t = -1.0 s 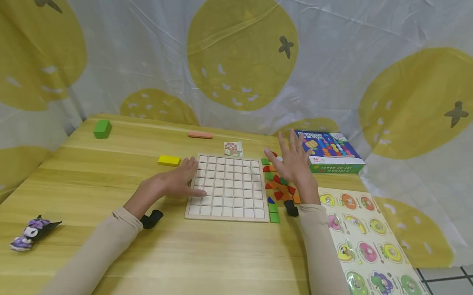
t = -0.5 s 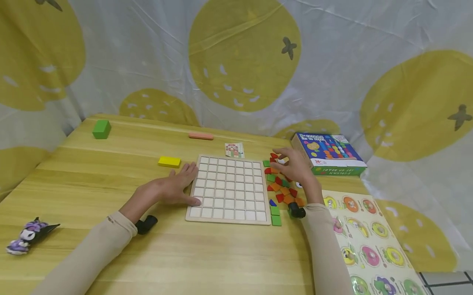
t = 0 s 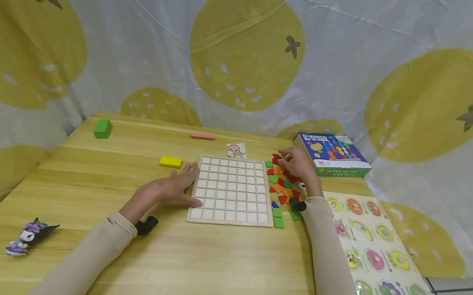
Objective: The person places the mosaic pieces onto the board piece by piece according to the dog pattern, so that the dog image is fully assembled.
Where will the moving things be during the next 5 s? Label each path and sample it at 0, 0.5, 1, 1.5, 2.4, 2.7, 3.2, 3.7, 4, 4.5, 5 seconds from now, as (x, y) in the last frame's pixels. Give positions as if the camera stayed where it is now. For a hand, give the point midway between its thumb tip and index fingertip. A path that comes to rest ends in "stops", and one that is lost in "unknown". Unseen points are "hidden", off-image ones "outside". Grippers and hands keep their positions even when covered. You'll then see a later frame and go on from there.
red quarter-circle tile: (276, 156) (276, 156) (275, 154) (256, 150) (217, 160) stops
right hand: (274, 157) (272, 156) (271, 156) (251, 148) (211, 160) (209, 159) (206, 158) (208, 159) (208, 157) (251, 155) (270, 163)

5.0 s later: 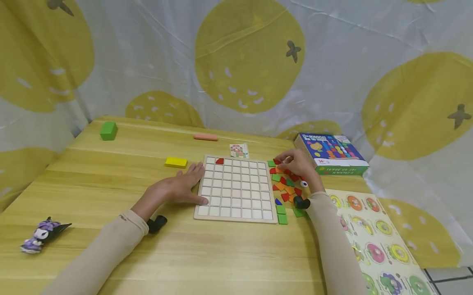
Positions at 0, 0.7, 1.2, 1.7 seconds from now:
right hand: (272, 163) (282, 167) (283, 168) (280, 164)

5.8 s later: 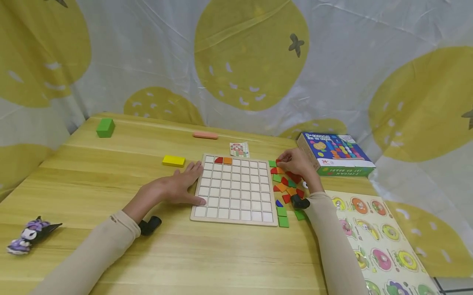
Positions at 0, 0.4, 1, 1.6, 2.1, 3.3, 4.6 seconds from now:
red quarter-circle tile: (279, 161) (280, 161) (259, 159) (239, 161) stops
right hand: (274, 163) (274, 161) (255, 156) (235, 159) (233, 161) (270, 170) (270, 167)

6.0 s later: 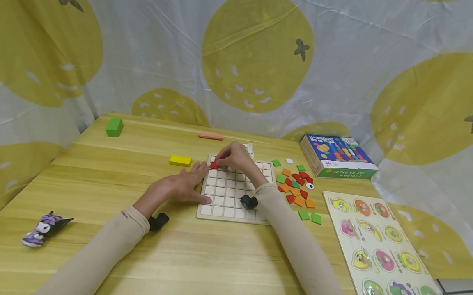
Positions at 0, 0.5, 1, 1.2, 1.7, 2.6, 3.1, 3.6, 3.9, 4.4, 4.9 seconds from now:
round white eye tile: (289, 161) (289, 161) hidden hidden hidden (289, 162) (276, 155) (245, 163) (229, 165) (224, 167) (222, 166)
right hand: (210, 162) (211, 161) (254, 153) (270, 152) (282, 159) (284, 165) (270, 159) (240, 162) (224, 165) (219, 164) (220, 166)

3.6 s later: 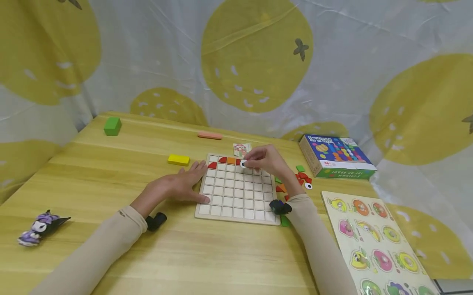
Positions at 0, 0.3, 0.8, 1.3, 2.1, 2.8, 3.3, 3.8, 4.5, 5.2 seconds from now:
round white eye tile: (243, 163) (228, 165) (222, 167) stops
red triangle tile: (279, 189) (279, 189) (279, 189) (279, 189) (279, 189) (279, 189) (279, 188) (280, 187) (256, 175) (232, 168)
right hand: (239, 162) (223, 165) (217, 164) (218, 165) (275, 163) (285, 179) (274, 189) (275, 189) (252, 178) (226, 167)

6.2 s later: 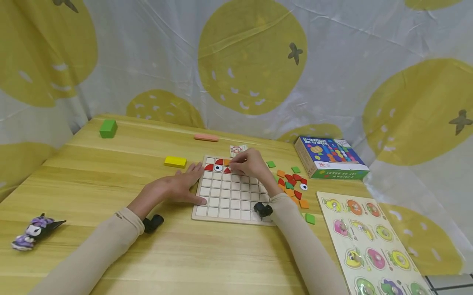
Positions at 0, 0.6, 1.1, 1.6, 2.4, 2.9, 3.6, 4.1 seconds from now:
round white eye tile: (304, 187) (304, 187) (304, 187) (304, 186) (302, 189) (289, 177) (252, 174) (237, 170)
right hand: (225, 166) (273, 172) (294, 183) (299, 188) (298, 191) (281, 180) (245, 171) (233, 169)

